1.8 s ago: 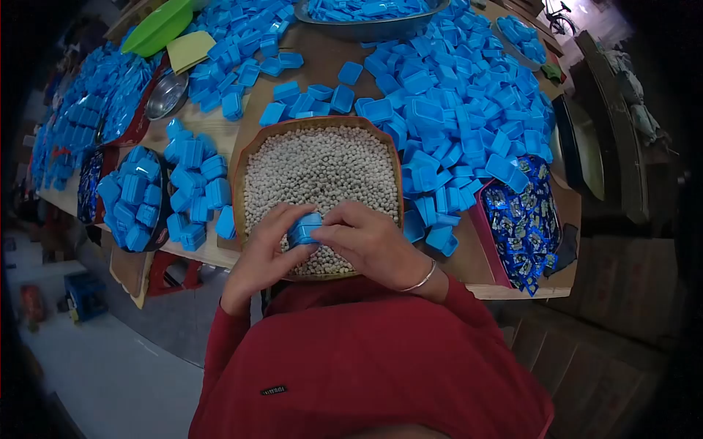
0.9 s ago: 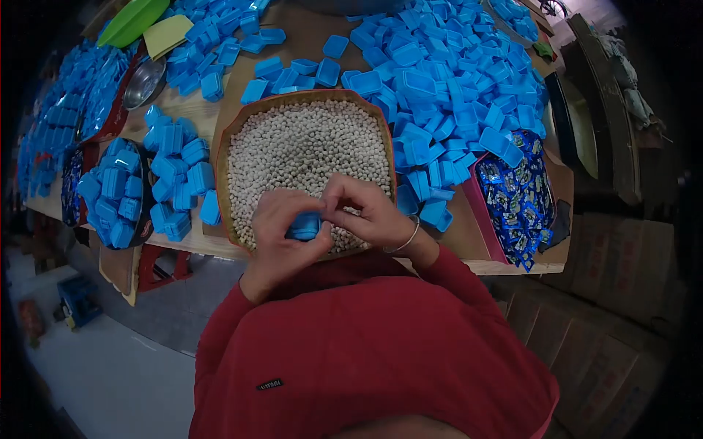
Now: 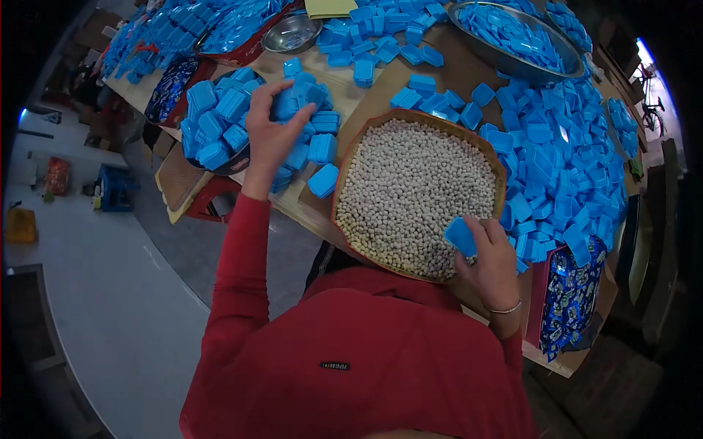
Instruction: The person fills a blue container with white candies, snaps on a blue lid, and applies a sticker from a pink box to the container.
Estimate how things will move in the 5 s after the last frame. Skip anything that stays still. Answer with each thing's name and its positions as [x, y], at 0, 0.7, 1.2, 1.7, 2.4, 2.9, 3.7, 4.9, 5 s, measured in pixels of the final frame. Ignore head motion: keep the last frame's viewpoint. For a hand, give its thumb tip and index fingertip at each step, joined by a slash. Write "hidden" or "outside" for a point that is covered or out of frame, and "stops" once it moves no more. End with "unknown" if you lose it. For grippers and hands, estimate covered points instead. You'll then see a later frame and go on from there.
closed blue container: [286, 104] [282, 106] [274, 118] stops
blue plastic container: [461, 236] [435, 226] [420, 223] [400, 219] [423, 229] [421, 230] [418, 223] [425, 230] [425, 230]
blue inner tray: hidden hidden hidden hidden hidden [518, 187] [457, 219] [445, 241] [445, 241]
left hand: [309, 108]/[291, 85] [301, 103]/[283, 90] [411, 210]/[421, 198] [397, 218]/[405, 206] [421, 232]/[430, 214] [416, 250]/[428, 217] [416, 243]/[421, 210] [429, 247]/[440, 215] [431, 249]/[441, 218]
right hand: [465, 253]/[472, 219] [435, 245]/[440, 215] [419, 242]/[427, 208] [458, 219]/[458, 219] [529, 220]/[533, 198] [508, 190]/[522, 181] [453, 236]/[457, 213] [448, 258]/[449, 243] [449, 259]/[451, 244]

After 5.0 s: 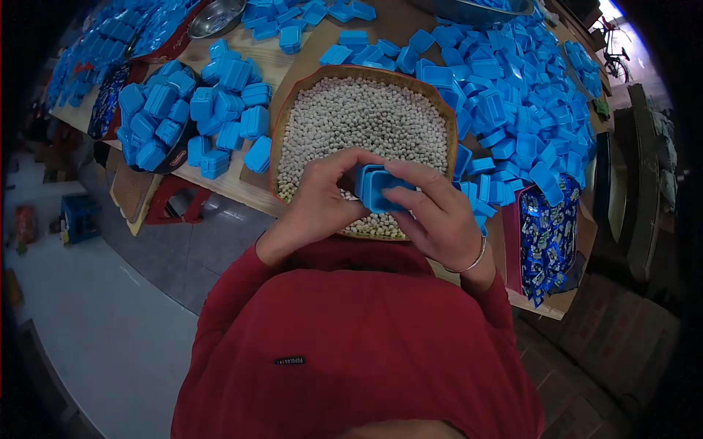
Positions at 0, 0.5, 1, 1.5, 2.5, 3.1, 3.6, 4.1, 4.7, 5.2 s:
blue plastic container: [366, 184] [362, 184] [363, 184] [387, 185] [374, 182] [371, 183] [378, 171] [358, 155] [354, 163] [359, 151]
blue inner tray: [389, 192] [383, 185] [369, 183] [388, 180] [374, 177] [372, 179] [378, 165] [359, 151] [354, 161] [359, 151]
dark blue sticker packet: hidden hidden hidden hidden hidden [418, 158] [382, 163] [357, 150] [355, 161] [359, 151]
left hand: [376, 204]/[381, 168] [376, 207]/[377, 173] [375, 204]/[373, 172] [376, 186]/[385, 172] [369, 177]/[374, 165] [372, 181]/[373, 165] [382, 170]/[380, 155] [356, 149]/[358, 139] [357, 163]/[361, 149] [361, 178]/[362, 134]
right hand: [399, 212]/[394, 194] [396, 209]/[389, 186] [386, 206]/[380, 187] [405, 193]/[408, 171] [540, 223]/[545, 223] [430, 172]/[423, 157] [391, 172]/[397, 154] [457, 45]/[455, 41] outside [413, 128]/[405, 100]

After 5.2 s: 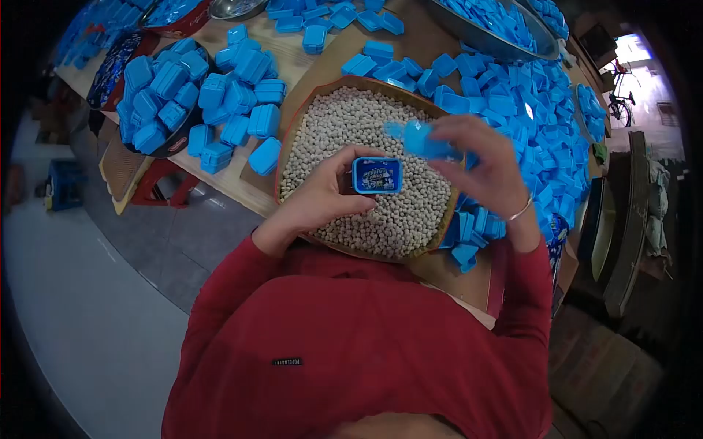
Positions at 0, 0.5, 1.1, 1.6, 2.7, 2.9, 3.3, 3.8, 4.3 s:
blue plastic container: [377, 176] [373, 192] [375, 191] [381, 180] [379, 181] [375, 171] [375, 176] [380, 183] [371, 177]
blue lid with tabs: [423, 139] [373, 192] [374, 191] [378, 195] [373, 190] [369, 186] [374, 183] [379, 188] [367, 184]
left hand: [375, 204]/[382, 158] [379, 222]/[388, 174] [380, 219]/[391, 174] [382, 213]/[392, 169] [390, 205]/[402, 171] [371, 182]/[379, 154] [373, 189]/[381, 158] [400, 204]/[399, 168] [381, 194]/[374, 145]
right hand: [436, 164]/[436, 136] [397, 218]/[392, 199] [402, 218]/[400, 199] [397, 201]/[402, 167] [396, 197]/[397, 170] [388, 203]/[396, 169] [376, 203]/[393, 158] [382, 207]/[403, 175] [372, 203]/[401, 173]

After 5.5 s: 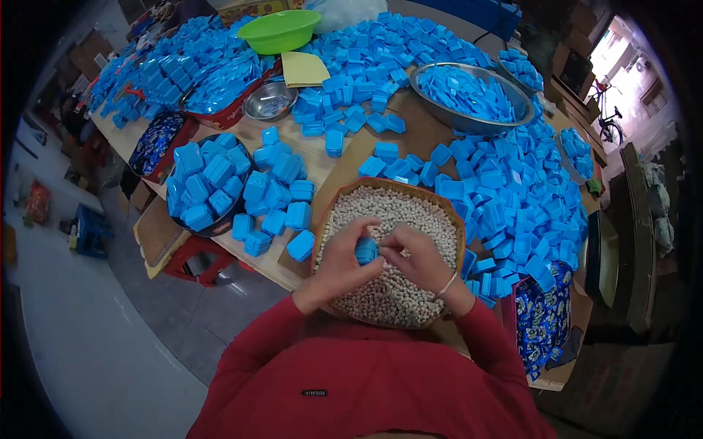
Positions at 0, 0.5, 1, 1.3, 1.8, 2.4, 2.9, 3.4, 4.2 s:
blue plastic container: [366, 250] [315, 200] [304, 191] stops
blue lid with tabs: [367, 254] [345, 212] [328, 179] [328, 179] [328, 179] hidden hidden hidden hidden
blue plastic container: hidden hidden [407, 118] [429, 145] [432, 172] [417, 255] [398, 277] [380, 275] [396, 274]
bunch of blue containers: hidden hidden hidden hidden [384, 83] [387, 221] [392, 227] stops
closed blue container: [334, 143] [334, 143] [338, 134] [330, 181] stops
left hand: [377, 259]/[377, 229] [326, 197]/[317, 179] [326, 147]/[318, 127] [389, 138]/[389, 122] [393, 89]/[389, 81] [382, 236]/[391, 217] [383, 264]/[393, 252] [376, 269]/[383, 260] [392, 278]/[397, 262]
right hand: [384, 257]/[386, 247] [368, 88]/[367, 77] [408, 125]/[408, 108] [427, 154]/[432, 137] [429, 185]/[429, 160] [412, 270]/[416, 246] [396, 294]/[408, 270] [420, 277]/[420, 276] [488, 231]/[491, 227]

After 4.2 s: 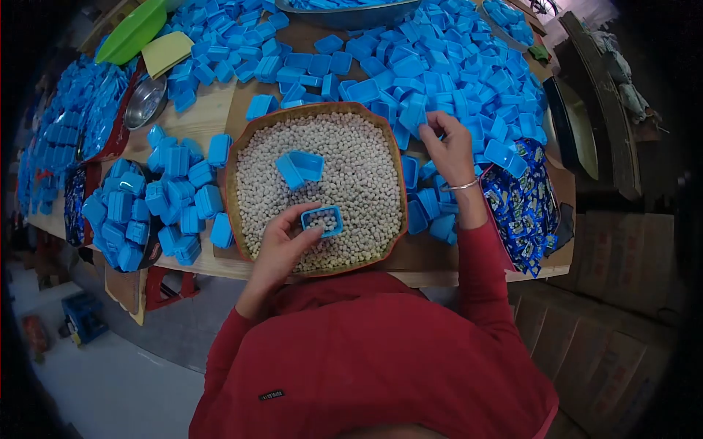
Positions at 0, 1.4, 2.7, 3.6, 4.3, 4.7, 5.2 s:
blue plastic container: [322, 222] [306, 223] [330, 240] [316, 226] [346, 232] [327, 219] [312, 217]
stack of blue trays: [414, 116] [367, 208] stops
blue inner tray: hidden [410, 128] [330, 236] [316, 223] [346, 231] [327, 218] [312, 214]
dark blue sticker packet: hidden hidden hidden hidden [381, 214] [328, 219] [313, 217]
left hand: [319, 230]/[319, 207] [310, 247]/[304, 206] [331, 237]/[330, 218] [316, 217]/[317, 207] [337, 226]/[348, 213] [295, 213]/[317, 193] [293, 207]/[309, 194]
right hand: [420, 129]/[422, 123] [405, 149]/[412, 131] [352, 260]/[351, 243] [525, 183]/[531, 189] [381, 218]/[375, 198] [339, 225]/[331, 181] [376, 111]/[377, 81]

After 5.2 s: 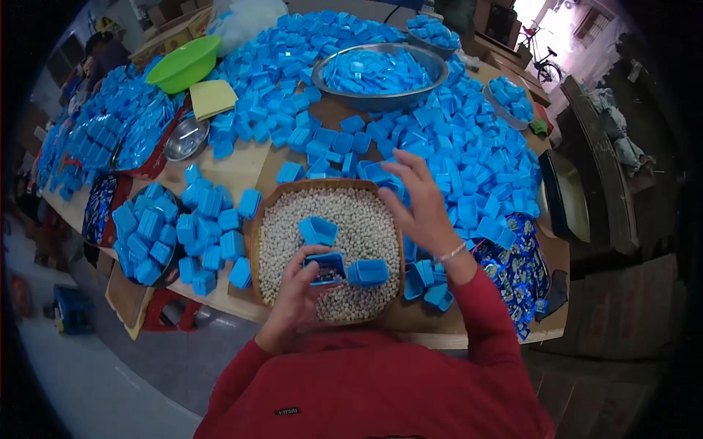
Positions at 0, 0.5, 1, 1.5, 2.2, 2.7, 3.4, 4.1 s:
blue plastic container: [325, 270] [295, 263] [293, 269] [300, 278] [307, 284] [308, 286] [310, 281] [310, 277]
blue inner tray: [325, 268] [294, 261] [293, 268] [300, 277] hidden hidden hidden hidden
dark blue sticker packet: [326, 270] [294, 261] [295, 269] [302, 279] hidden hidden hidden hidden
blue lid with tabs: hidden hidden [348, 222] [351, 226] [305, 286] [306, 287] [310, 284] [310, 281]
left hand: [311, 259]/[325, 252] [307, 268]/[301, 252] [297, 263]/[296, 254] [301, 273]/[303, 264] [322, 300]/[316, 266] [319, 307]/[318, 268] [311, 294]/[310, 266] [307, 285]/[308, 260]
right hand: [383, 192]/[387, 168] [391, 79]/[391, 77] [353, 228]/[354, 210] [354, 235]/[354, 221] [329, 294]/[310, 282] [328, 300]/[307, 287] [332, 281]/[329, 264] [332, 275]/[336, 265]

